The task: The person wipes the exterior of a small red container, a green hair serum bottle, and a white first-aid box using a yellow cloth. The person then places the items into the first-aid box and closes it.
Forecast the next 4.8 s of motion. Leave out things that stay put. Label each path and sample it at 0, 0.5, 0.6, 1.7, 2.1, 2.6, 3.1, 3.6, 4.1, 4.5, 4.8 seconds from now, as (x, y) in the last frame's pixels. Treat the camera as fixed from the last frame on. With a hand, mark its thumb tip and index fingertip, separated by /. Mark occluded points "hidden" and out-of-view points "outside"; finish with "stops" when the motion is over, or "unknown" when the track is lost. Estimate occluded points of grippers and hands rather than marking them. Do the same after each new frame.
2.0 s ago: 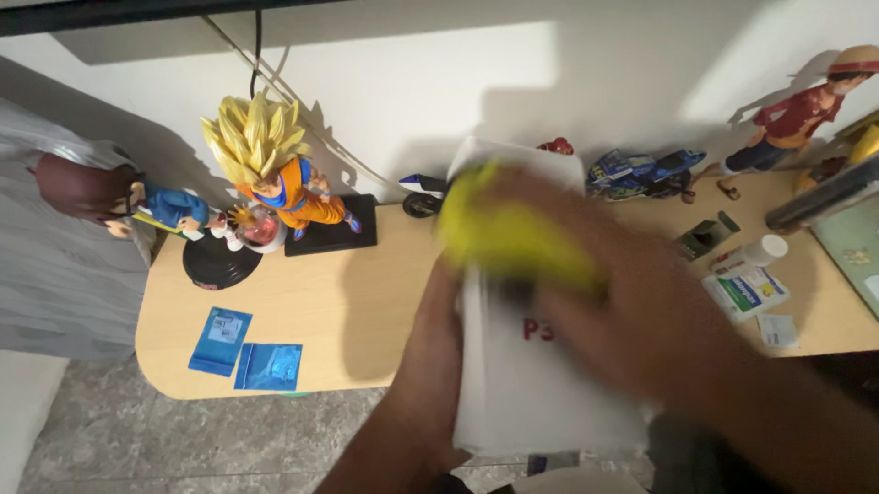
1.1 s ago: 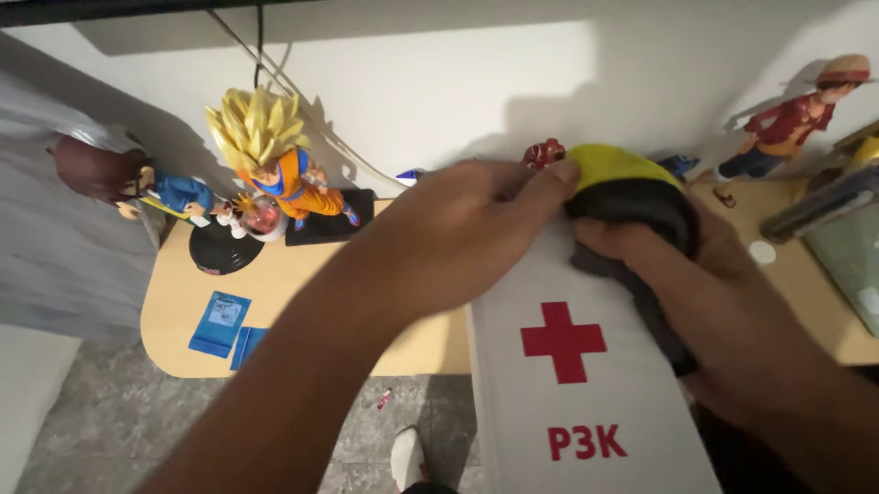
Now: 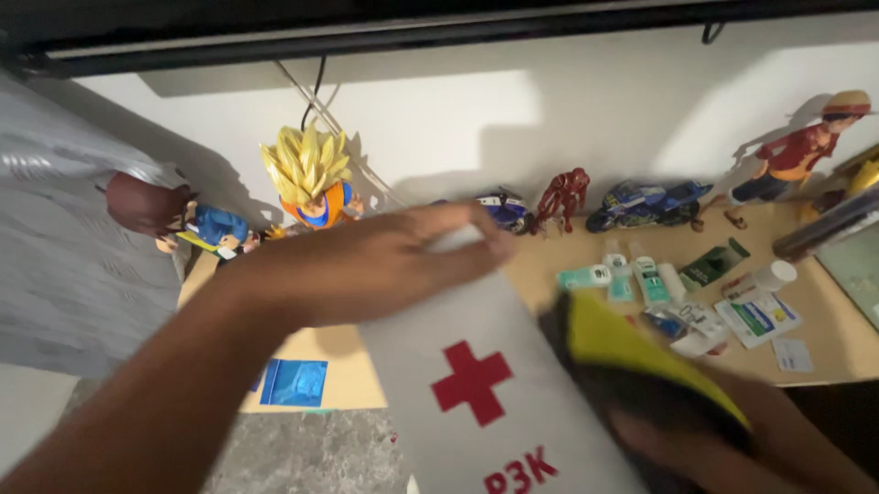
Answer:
white first-aid box with red cross: (492, 412) (548, 278) (545, 290) (551, 282) (533, 262) (528, 281) (573, 291) (581, 296) (615, 322) (584, 325) (573, 312)
yellow and dark grey cloth: (639, 377) (519, 340) (598, 268) (533, 299) (527, 286) (663, 211) (732, 256) (784, 317) (777, 290) (804, 379) (763, 334)
left hand: (494, 237)/(496, 254) (438, 224)/(433, 238) (446, 230)/(448, 250) (403, 262)/(431, 269) (395, 269)/(432, 266) (404, 269)/(435, 281) (449, 247)/(466, 269) (453, 265)/(482, 288) (478, 268)/(501, 288) (451, 277)/(480, 304) (442, 275)/(458, 290)
right hand: (645, 458)/(632, 405) (590, 321)/(595, 242) (566, 349)/(544, 241) (546, 366)/(521, 256) (530, 337)/(533, 236) (678, 231)/(687, 216) (736, 245)/(713, 249) (767, 399)/(759, 291) (796, 281)/(765, 272) (796, 331)/(776, 312) (763, 374)/(757, 295)

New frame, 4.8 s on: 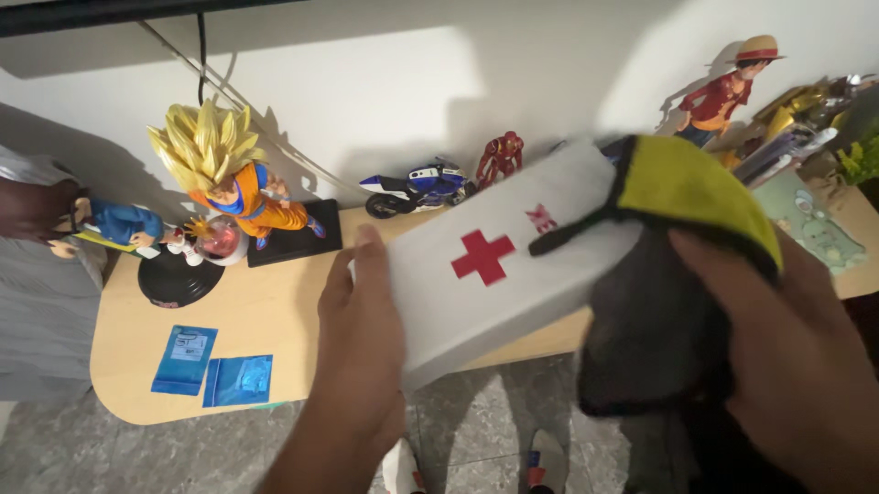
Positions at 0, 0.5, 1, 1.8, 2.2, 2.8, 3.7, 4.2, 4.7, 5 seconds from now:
white first-aid box with red cross: (505, 261) (516, 217) (499, 236) (544, 374) (549, 375) (538, 368) (577, 353) (494, 365) (511, 366) (516, 365)
yellow and dark grey cloth: (680, 261) (523, 293) (627, 244) (537, 250) (540, 230) (568, 251) (605, 171) (552, 234) (481, 195) (540, 212)
left hand: (364, 234)/(390, 252) (376, 226)/(415, 239) (388, 180)/(391, 204) (484, 225)/(454, 232) (510, 214)/(468, 217) (518, 212)/(483, 220) (527, 177)/(530, 222) (445, 195)/(455, 241) (468, 201)/(453, 218) (486, 197)/(460, 215)
right hand: (681, 300)/(673, 223) (554, 340)/(510, 236) (595, 186)/(632, 182) (550, 299)/(568, 325) (564, 304)/(571, 325) (545, 306)/(576, 330) (604, 211)/(587, 246) (536, 178)/(516, 235) (530, 170)/(521, 226) (534, 187)/(513, 194)

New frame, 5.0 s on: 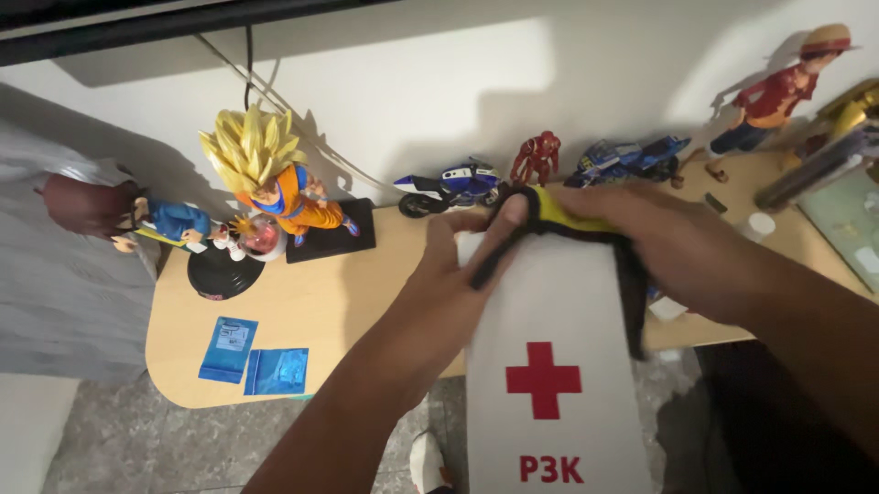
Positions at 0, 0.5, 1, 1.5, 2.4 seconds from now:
white first-aid box with red cross: (547, 387) (548, 396) (528, 399) (527, 398) (525, 346)
yellow and dark grey cloth: (577, 226) (544, 221) (599, 283) (613, 331) (584, 316)
left hand: (521, 215)/(492, 226) (515, 228)/(512, 229) (472, 233)/(455, 265) (471, 229)/(476, 275) (518, 292)/(473, 290)
right hand: (572, 203)/(548, 205) (564, 198)/(534, 244) (618, 308)/(579, 324) (585, 354)/(592, 353) (578, 384)/(590, 343)

